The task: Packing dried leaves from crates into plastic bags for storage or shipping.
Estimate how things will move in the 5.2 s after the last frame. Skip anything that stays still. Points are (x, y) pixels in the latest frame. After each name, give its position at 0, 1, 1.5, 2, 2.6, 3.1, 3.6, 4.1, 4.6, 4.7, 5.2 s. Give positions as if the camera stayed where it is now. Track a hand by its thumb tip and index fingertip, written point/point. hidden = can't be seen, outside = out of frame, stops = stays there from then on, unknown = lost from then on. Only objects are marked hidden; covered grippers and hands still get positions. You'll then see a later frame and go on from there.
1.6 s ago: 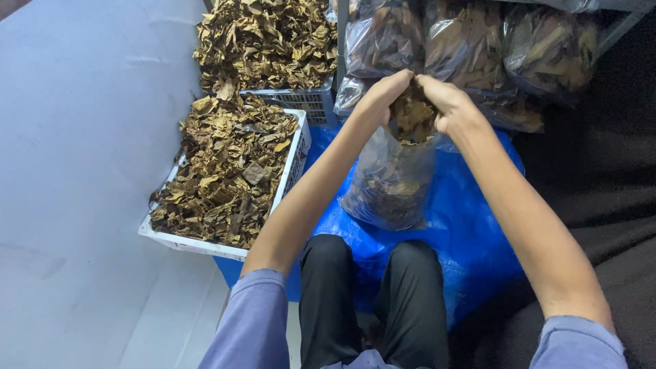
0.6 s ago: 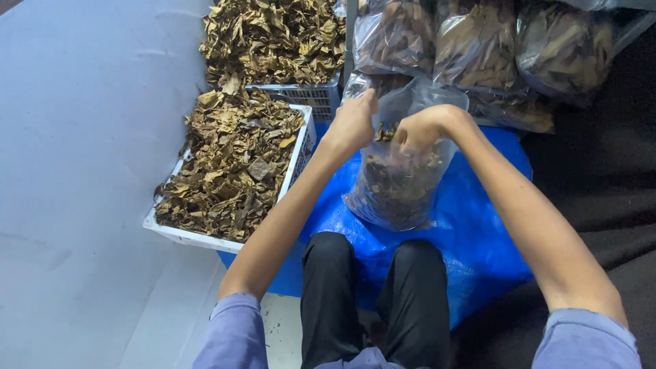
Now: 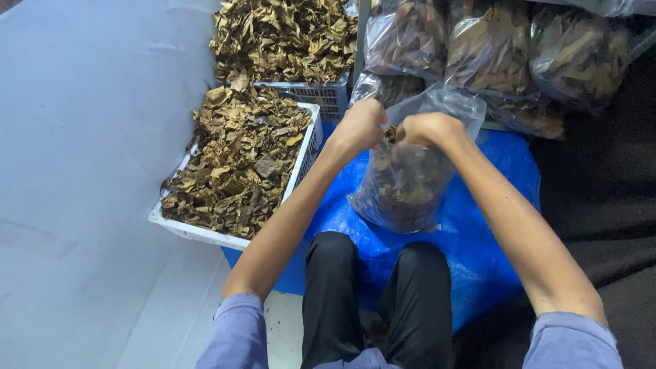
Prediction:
handful of dried leaves: hidden hidden hidden hidden hidden (215, 159) (219, 155) (213, 149) (213, 136) (215, 136) (218, 128)
left hand: (380, 137)/(387, 120) (375, 134)/(383, 116) (379, 135)/(383, 126) (381, 110)/(375, 104) (188, 141)/(187, 140) (192, 144)/(203, 149) (190, 134)/(200, 145) (189, 132)/(206, 137) (197, 127)/(199, 124) (198, 124)/(201, 124) (195, 113)/(202, 117)
right hand: (403, 154)/(402, 144) (405, 155)/(402, 142) (409, 151)/(406, 149) (406, 119)/(404, 109) (251, 128)/(260, 121) (201, 158)/(210, 143) (223, 156)/(211, 141) (203, 136)/(206, 126) (209, 119)/(204, 111) (211, 117)/(207, 110) (223, 113)/(221, 103)

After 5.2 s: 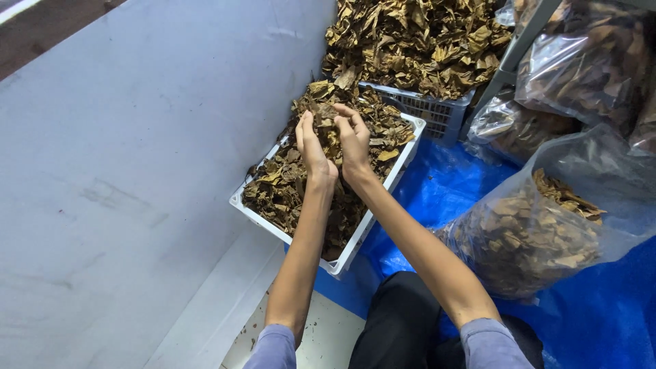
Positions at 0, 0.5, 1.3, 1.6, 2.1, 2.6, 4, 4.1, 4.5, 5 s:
clear plastic bag partly filled with dried leaves: (538, 223) (538, 223) (538, 223) (538, 223) (538, 223) (523, 236) (521, 230) stops
handful of dried leaves: (327, 133) (389, 130) (609, 175) (584, 180) hidden hidden hidden hidden hidden hidden
flat brown dried leaf: hidden hidden hidden hidden hidden hidden hidden hidden (305, 184) (325, 112)
left hand: (309, 113)/(312, 115) (363, 114)/(378, 114) outside/(648, 151) (642, 158)/(625, 134) (563, 184)/(572, 184) (540, 203)/(537, 200) (271, 185)/(257, 172) (272, 182)/(258, 169) (270, 178)/(258, 166) (277, 152)/(282, 144)
right hand: (337, 118)/(336, 105) (406, 123)/(405, 108) (643, 155)/(630, 150) (604, 195)/(621, 168) (625, 251)/(618, 237) (610, 276)/(615, 282) (313, 202)/(331, 158) (304, 195)/(317, 150) (328, 173)/(321, 158) (330, 135)/(337, 119)

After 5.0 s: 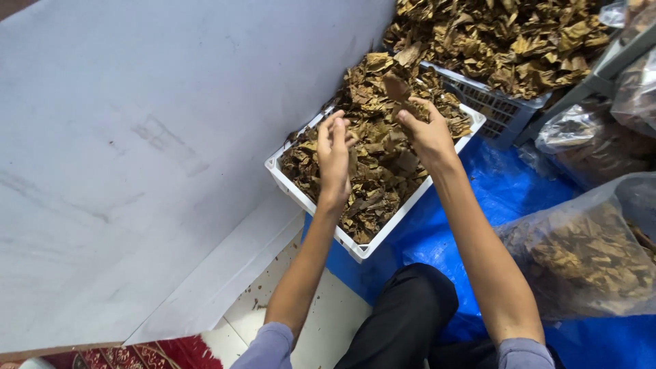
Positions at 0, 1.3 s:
flat brown dried leaf: (397, 88) outside
left hand: (341, 121)/(343, 113) outside
right hand: (396, 114)/(406, 98) outside

